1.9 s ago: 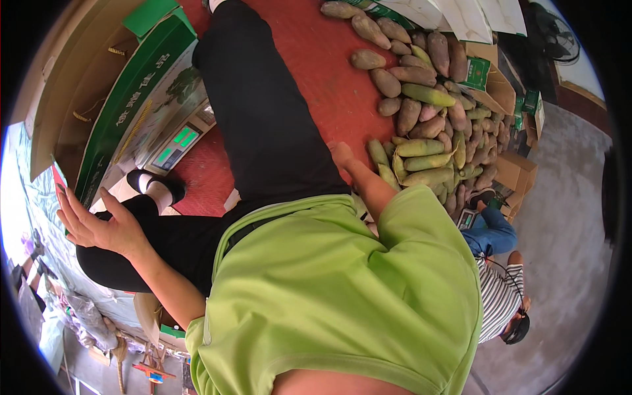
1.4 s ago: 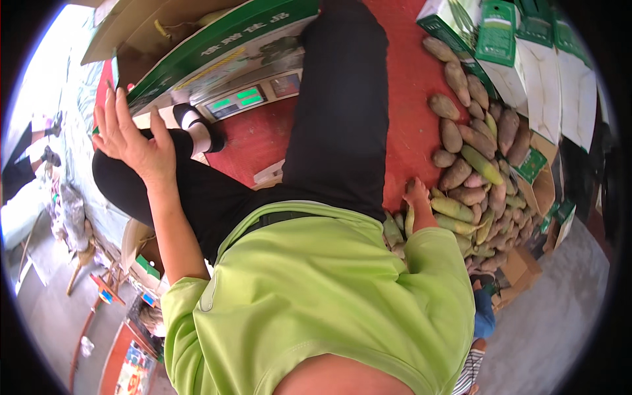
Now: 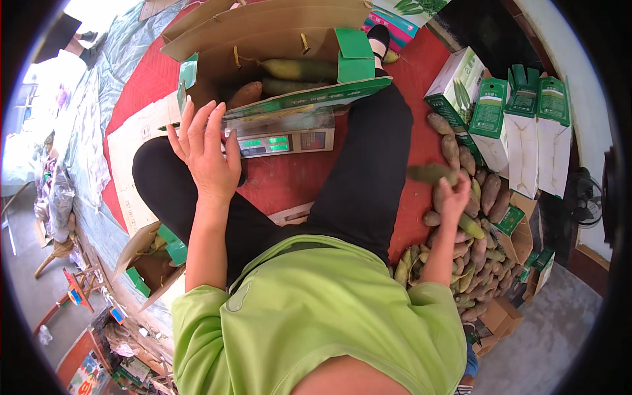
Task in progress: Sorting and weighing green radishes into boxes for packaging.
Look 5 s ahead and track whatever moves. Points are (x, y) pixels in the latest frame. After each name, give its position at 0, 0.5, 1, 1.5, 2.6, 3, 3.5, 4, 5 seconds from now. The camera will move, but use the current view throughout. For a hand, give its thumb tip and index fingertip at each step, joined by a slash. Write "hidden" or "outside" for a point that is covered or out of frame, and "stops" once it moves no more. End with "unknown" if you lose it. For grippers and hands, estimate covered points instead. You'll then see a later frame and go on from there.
green and white cardboard gift box: (281, 69) (281, 69) (281, 69) (276, 80) (278, 74) (274, 73) (279, 73) (168, 103) (138, 218)
long green radish: (432, 174) (386, 39) (255, 78) stops
left hand: (230, 131)/(223, 105) (233, 132)/(227, 104) (229, 131)/(222, 99) (222, 130)/(212, 102) (150, 85)/(163, 85) (188, 85)/(199, 93) (196, 87)/(207, 95) (120, 140)/(128, 137) (114, 250)/(121, 249)
right hand: (442, 180)/(454, 172) (436, 58)/(463, 34) (398, 48)/(398, 38) (383, 58)/(377, 58) (380, 60)/(373, 61) (382, 61)/(374, 61) (393, 64)/(384, 59) (264, 34)/(259, 31) (196, 153)/(194, 149)

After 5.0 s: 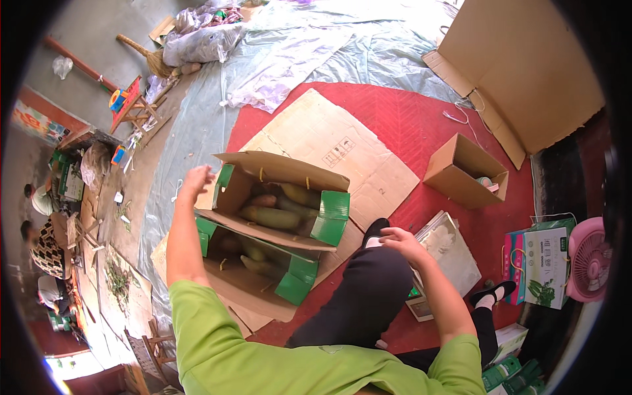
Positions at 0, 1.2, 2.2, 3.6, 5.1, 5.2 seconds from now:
green and white cardboard gift box: (281, 202) (281, 202) (281, 202) (266, 231) (269, 241) (269, 241)
green and white cardboard gift box: (252, 267) (252, 267) (247, 276) (212, 282) (226, 319) (233, 339)
left hand: (210, 166)/(214, 173) (349, 246)/(335, 221) (309, 281)/(300, 255) (306, 286)/(302, 284) (167, 322)/(164, 323) (140, 316)/(131, 314)
right hand: (385, 243)/(381, 232) (456, 307)/(454, 298) (451, 308)/(449, 299) (440, 304)/(440, 294) (434, 304)/(434, 295) (427, 302)/(426, 293)

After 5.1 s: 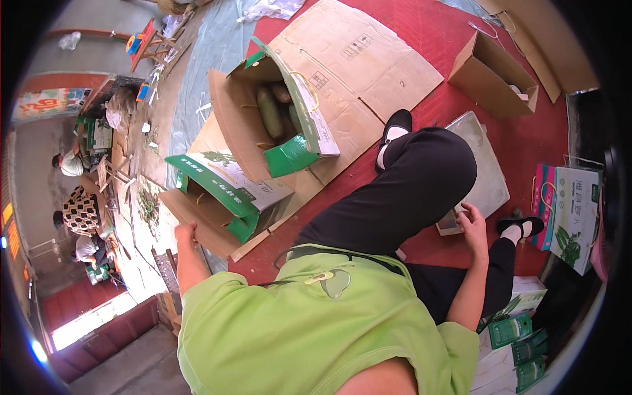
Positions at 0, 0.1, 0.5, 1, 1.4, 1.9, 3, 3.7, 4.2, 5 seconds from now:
green and white cardboard gift box: (276, 114) (276, 114) (267, 114) (252, 149) (259, 155) (253, 148) hidden hidden hidden hidden
green and white cardboard gift box: (518, 380) (518, 380) (518, 380) (518, 380) (518, 380) (518, 380) outside (510, 394) (518, 394) (518, 391)
left hand: (179, 229)/(176, 232) (151, 225)/(143, 225) (222, 120)/(214, 129) (209, 175)/(206, 185) (196, 170)/(192, 179) (215, 119)/(208, 123) (481, 188)/(484, 184) (485, 192)/(486, 182) (485, 196)/(486, 184) (482, 191)/(482, 183)
right hand: (452, 210)/(452, 200) (445, 206)/(444, 196) (457, 211)/(458, 202) (457, 215)/(458, 204) (452, 212)/(456, 202) (452, 204)/(455, 192) (517, 369)/(521, 374) (513, 371)/(519, 378) (523, 360)/(530, 366) (527, 358)/(534, 366)

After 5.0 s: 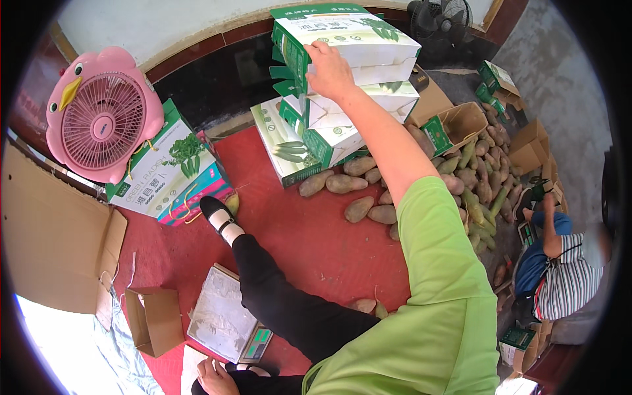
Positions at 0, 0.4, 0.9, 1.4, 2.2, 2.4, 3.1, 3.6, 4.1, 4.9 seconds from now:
green and white cardboard gift box: (348, 47) (346, 45) (344, 45) (361, 46) (358, 55) (358, 57) (377, 71) (353, 53) (114, 322) (177, 352)
right hand: (310, 75)/(307, 48) (314, 64)/(319, 47) (336, 50)/(339, 46) (398, 70)/(398, 65) (346, 87)/(346, 71) (323, 79)/(328, 57) (348, 72)/(356, 61) outside (128, 162)/(142, 178) (217, 264)/(219, 257)

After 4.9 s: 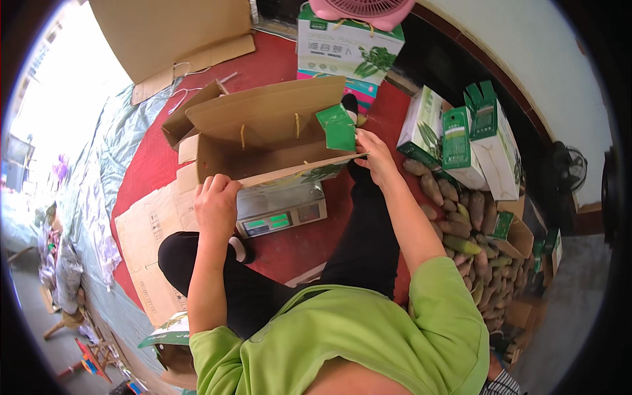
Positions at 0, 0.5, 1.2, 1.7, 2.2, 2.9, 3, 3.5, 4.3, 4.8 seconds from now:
green and white cardboard gift box: (269, 143) (273, 155) (267, 153) (263, 156) (261, 153) (269, 151) (272, 149) (271, 155) (265, 143) (268, 153)
green radish with long thin root: hidden (463, 300) (463, 300) (463, 300) (470, 303) (461, 303) (460, 298) (454, 193) hidden hidden
left hand: (235, 189)/(238, 187) (225, 208)/(227, 198) (213, 200)/(221, 186) (208, 200)/(215, 186) (206, 202)/(213, 185) (214, 208)/(224, 188) (218, 209)/(227, 188) (225, 216)/(234, 193) (217, 211)/(227, 192) (215, 203)/(226, 185)
right hand: (360, 132)/(355, 132) (366, 146)/(363, 134) (377, 292)/(378, 293) (416, 291)/(416, 291) (434, 308)/(438, 314) (444, 301)/(436, 304) (445, 294)/(437, 296) (434, 202)/(428, 197) (269, 169)/(263, 160) (431, 242)/(430, 242)

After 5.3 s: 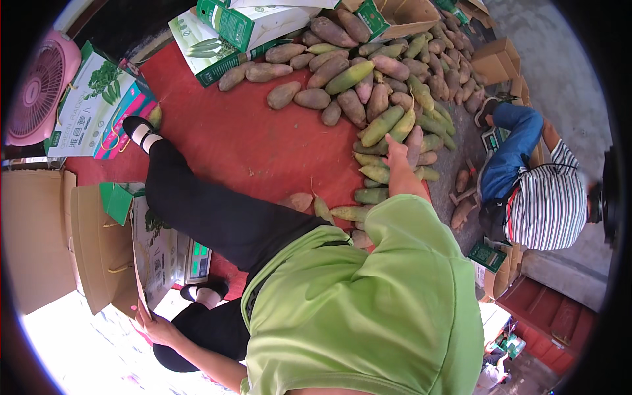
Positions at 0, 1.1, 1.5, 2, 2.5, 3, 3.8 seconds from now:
slender yellow-green radish: (403, 125) (378, 141) (304, 134) (77, 235) hidden hidden hidden
right hand: (385, 136)/(398, 146) (375, 130)/(371, 141) (323, 127)/(325, 126) (111, 228)/(81, 206) (130, 248)/(124, 246) (305, 91)/(306, 83) (336, 114)/(343, 97)

